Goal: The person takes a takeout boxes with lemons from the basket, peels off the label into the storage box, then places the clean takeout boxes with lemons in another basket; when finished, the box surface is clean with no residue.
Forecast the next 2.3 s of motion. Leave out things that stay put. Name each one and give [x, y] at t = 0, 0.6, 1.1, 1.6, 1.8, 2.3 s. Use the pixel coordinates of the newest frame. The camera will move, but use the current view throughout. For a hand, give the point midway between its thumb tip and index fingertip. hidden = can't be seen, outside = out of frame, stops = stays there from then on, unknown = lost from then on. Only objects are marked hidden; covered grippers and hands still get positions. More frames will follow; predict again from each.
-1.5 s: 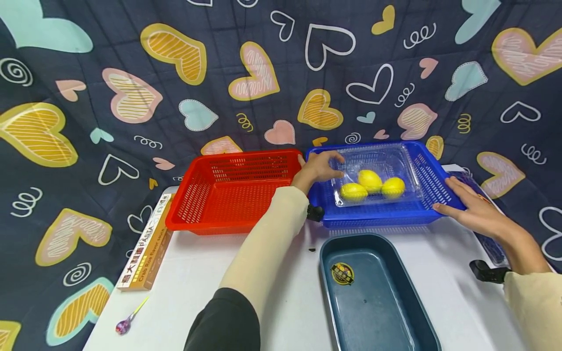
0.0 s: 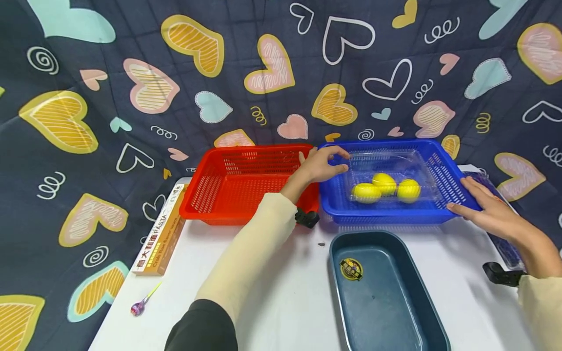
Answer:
left hand: [343, 163] [313, 171] [286, 181] [266, 185] [262, 187] [260, 188]

